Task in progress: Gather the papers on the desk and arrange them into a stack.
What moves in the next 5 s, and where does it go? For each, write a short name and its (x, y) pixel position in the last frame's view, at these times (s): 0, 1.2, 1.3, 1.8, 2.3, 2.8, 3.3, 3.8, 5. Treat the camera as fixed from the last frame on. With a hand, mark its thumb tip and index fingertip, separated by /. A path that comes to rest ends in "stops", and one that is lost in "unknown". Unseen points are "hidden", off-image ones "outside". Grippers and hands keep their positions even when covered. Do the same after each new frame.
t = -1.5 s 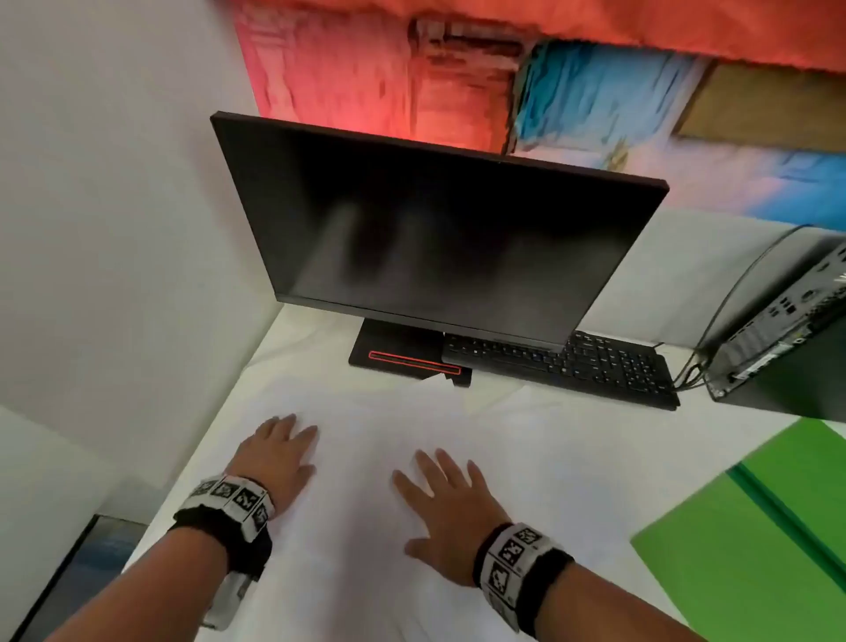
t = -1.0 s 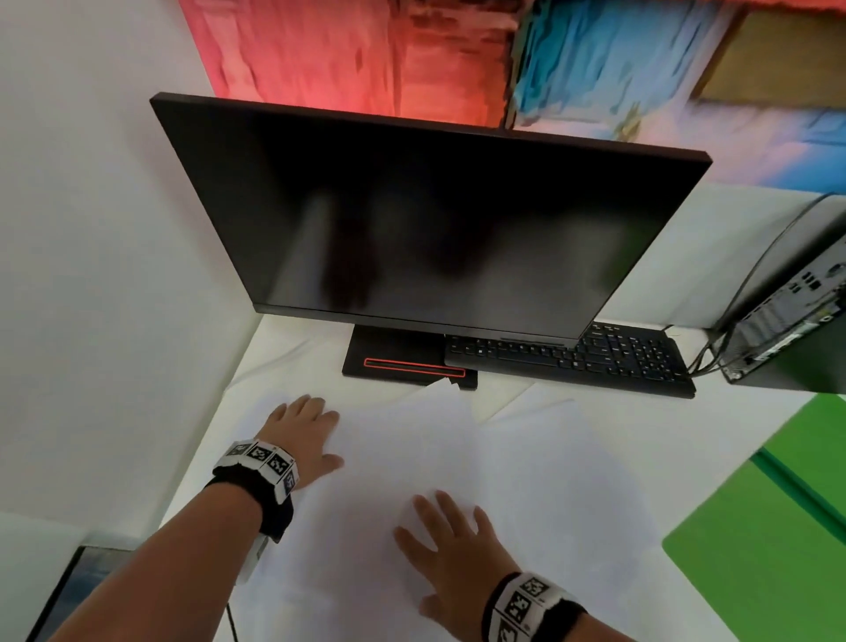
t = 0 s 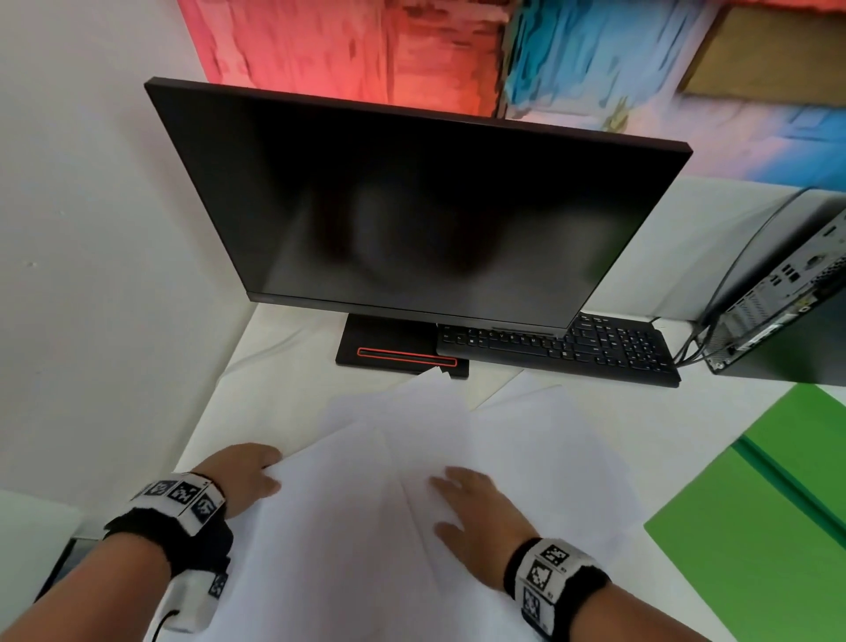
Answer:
stack of white papers: (377, 516) (385, 509) (392, 503) (402, 503) (401, 505) (446, 510) (513, 519) (548, 535) (555, 536)
left hand: (279, 479)/(279, 460) (322, 537)/(316, 547) (327, 531)/(321, 536) (340, 510)/(325, 490) (326, 518)/(314, 492) (371, 527)/(358, 511) (374, 523)/(362, 501) (455, 444)/(437, 443) (451, 480)/(452, 471)
right hand: (435, 519)/(431, 468) (436, 496)/(431, 491) (461, 471)/(459, 462) (458, 450)/(471, 439) (430, 459)/(446, 455) (485, 490)/(479, 485) (567, 528)/(559, 513) (608, 571)/(601, 560) (605, 568)/(602, 561)

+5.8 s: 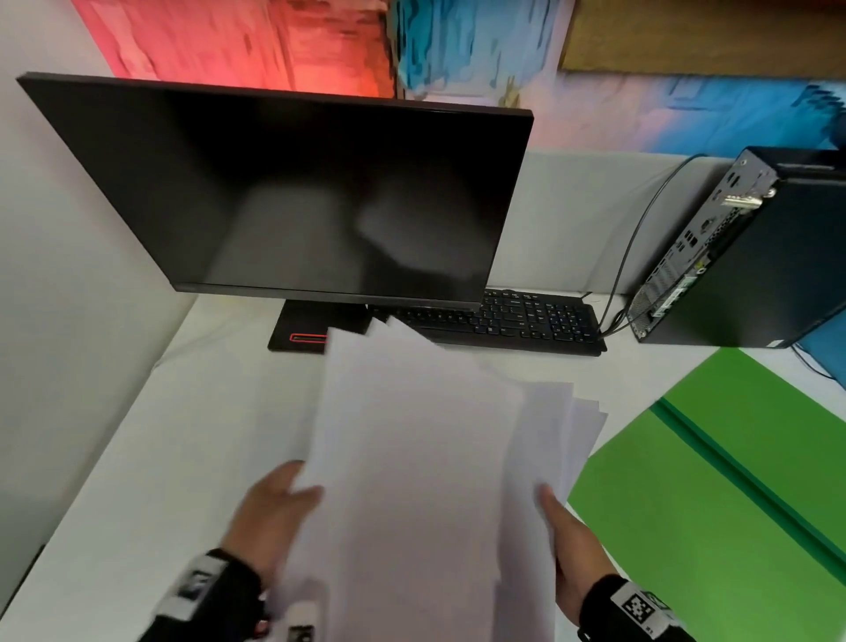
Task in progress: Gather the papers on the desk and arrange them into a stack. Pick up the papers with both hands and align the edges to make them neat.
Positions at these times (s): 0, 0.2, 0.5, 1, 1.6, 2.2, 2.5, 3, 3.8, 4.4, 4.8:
stack of white papers: (434, 487) (456, 507) (444, 505) (433, 505) (434, 509) (431, 506) (427, 504) (437, 516) (441, 503) (417, 498) (399, 488)
left hand: (325, 500)/(329, 489) (372, 506)/(370, 499) (250, 472)/(220, 474) (283, 487)/(267, 509) (289, 527)/(322, 541) (167, 513)/(166, 511) (97, 481)/(107, 459) (336, 475)/(332, 469) (356, 482)/(353, 458) (248, 593)/(277, 635) (292, 591)/(286, 575)
right hand: (533, 485)/(514, 499) (513, 515)/(519, 504) (540, 510)/(537, 497) (525, 504)/(520, 490) (523, 501)/(527, 489) (544, 505)/(541, 490) (536, 505)/(532, 489) (503, 501)/(500, 493) (475, 500)/(478, 494) (466, 506)/(461, 504) (428, 528)/(412, 531)

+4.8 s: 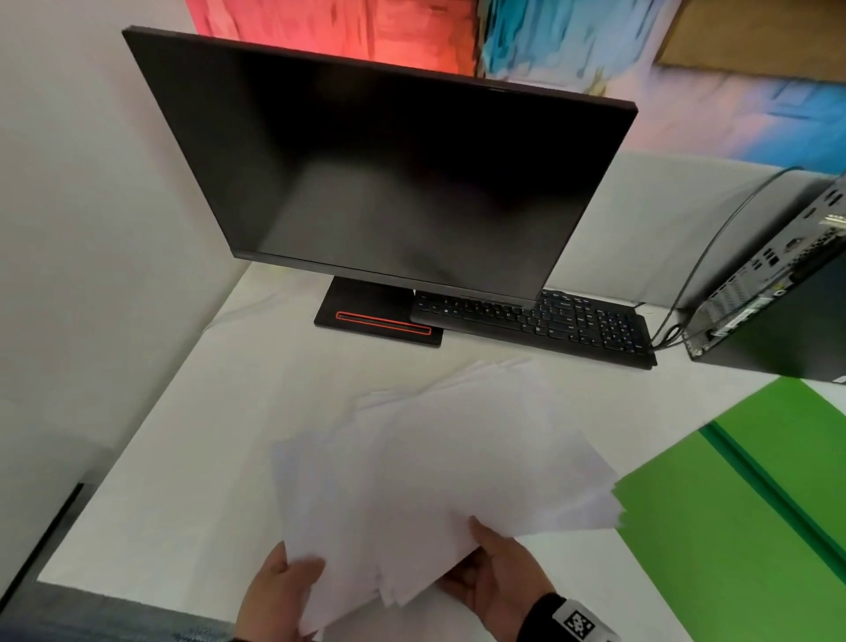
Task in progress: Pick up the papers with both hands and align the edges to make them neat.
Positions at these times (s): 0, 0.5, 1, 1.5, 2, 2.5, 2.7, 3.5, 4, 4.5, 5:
stack of white papers: (436, 477) (443, 460) (448, 432) (429, 460) (418, 445) (404, 472) (401, 467) (395, 495) (409, 518) (395, 518) (404, 528)
left hand: (326, 562)/(320, 546) (332, 543)/(348, 524) (360, 490)/(361, 479) (299, 536)/(314, 515) (283, 515)/(302, 498) (302, 469)/(294, 467) (315, 462)/(306, 466) (331, 502)/(318, 491) (332, 516)/(311, 479) (301, 565)/(310, 505) (308, 547)/(310, 509)
right hand: (462, 520)/(445, 521) (509, 483)/(495, 480) (515, 456)/(509, 454) (594, 430)/(569, 438) (546, 435)/(540, 429) (501, 436)/(514, 435) (493, 443)/(506, 432) (485, 490)/(504, 461) (496, 513)/(516, 484) (517, 514)/(525, 537) (512, 521)/(505, 499)

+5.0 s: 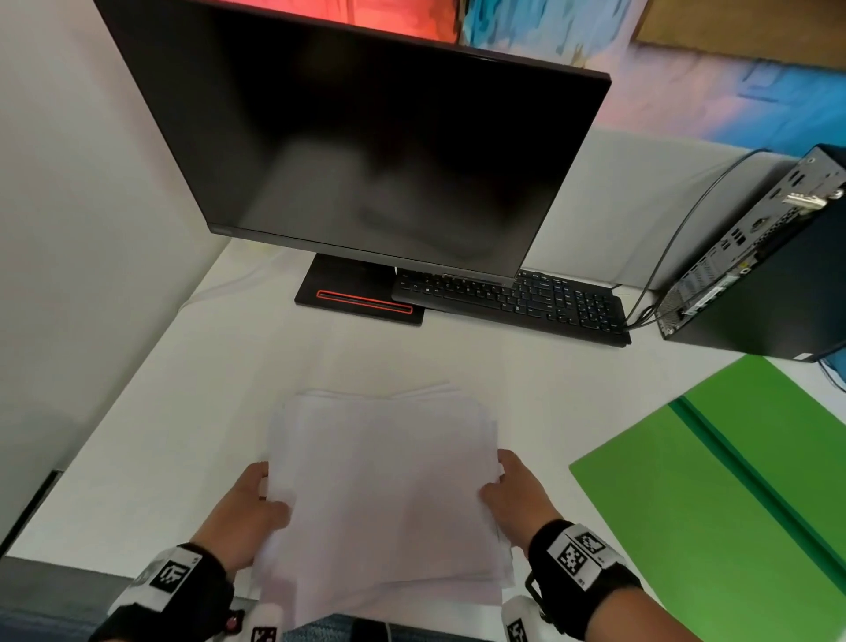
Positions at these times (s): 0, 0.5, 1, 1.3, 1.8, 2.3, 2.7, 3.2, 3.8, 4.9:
stack of white papers: (383, 498) (377, 506) (384, 482) (383, 472) (386, 465) (389, 468) (389, 458) (388, 346) (373, 375) (362, 386)
left hand: (287, 517)/(290, 482) (281, 512)/(285, 492) (299, 459)/(260, 441) (295, 491)/(275, 440) (301, 474)/(292, 491) (302, 475)/(294, 497) (303, 488)/(296, 483) (285, 405)/(292, 375) (271, 415)/(274, 382) (250, 415)/(256, 372)
right hand: (489, 490)/(483, 469) (477, 489)/(473, 459) (474, 464)/(503, 437) (468, 473)/(497, 434) (475, 475)/(486, 461) (477, 475)/(489, 468) (484, 468)/(490, 467) (485, 385)/(473, 357) (465, 408)/(455, 376) (471, 389)/(465, 356)

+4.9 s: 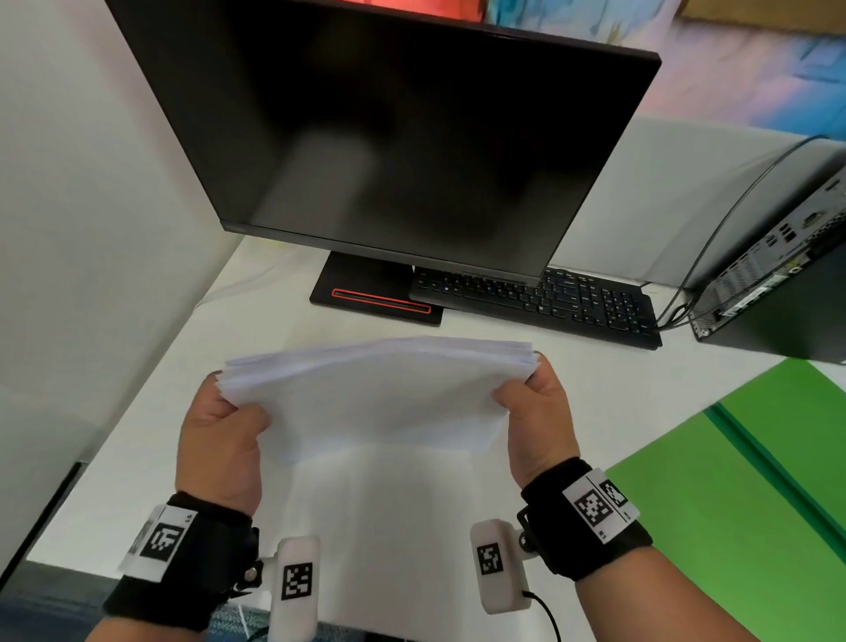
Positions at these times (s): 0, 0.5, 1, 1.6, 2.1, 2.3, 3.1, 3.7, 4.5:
stack of white papers: (381, 394) (384, 382) (380, 394) (380, 394) (378, 388) (377, 388) (379, 376) stops
left hand: (265, 425)/(271, 379) (267, 413)/(278, 369) (257, 407)/(270, 377) (269, 407)/(269, 355) (268, 397)/(272, 363) (273, 393)/(283, 365) (266, 384)/(262, 364) (222, 347)/(254, 338) (266, 397)/(278, 376)
right hand: (496, 399)/(491, 365) (493, 400)/(484, 360) (497, 401)/(486, 372) (492, 401)/(496, 340) (498, 391)/(495, 337) (492, 391)/(479, 353) (485, 379)/(475, 365) (478, 363)/(489, 346) (492, 396)/(476, 364)

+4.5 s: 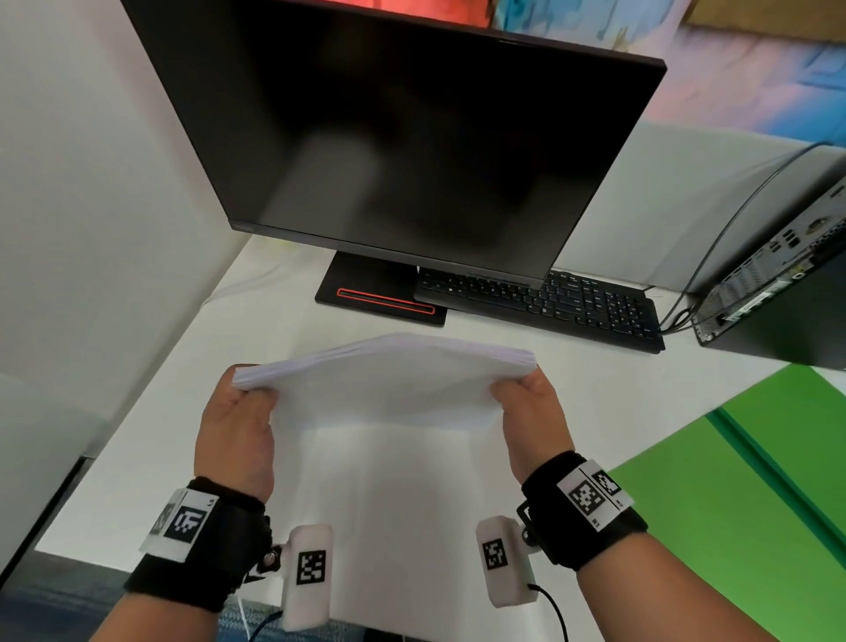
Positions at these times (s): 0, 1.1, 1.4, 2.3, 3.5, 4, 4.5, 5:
stack of white papers: (386, 381) (387, 395) (386, 394) (387, 393) (377, 346) (374, 355) (372, 380) (373, 379)
left hand: (273, 394)/(285, 373) (266, 385)/(264, 332) (261, 386)/(266, 334) (264, 393)/(251, 340) (277, 343)/(290, 345) (284, 371)/(289, 356) (262, 339)/(224, 273) (265, 353)/(212, 272)
right hand: (495, 396)/(479, 365) (517, 387)/(511, 328) (517, 383)/(503, 332) (498, 396)/(479, 371) (516, 335)/(538, 351) (469, 372)/(451, 342) (479, 347)/(507, 280) (481, 350)/(497, 279)

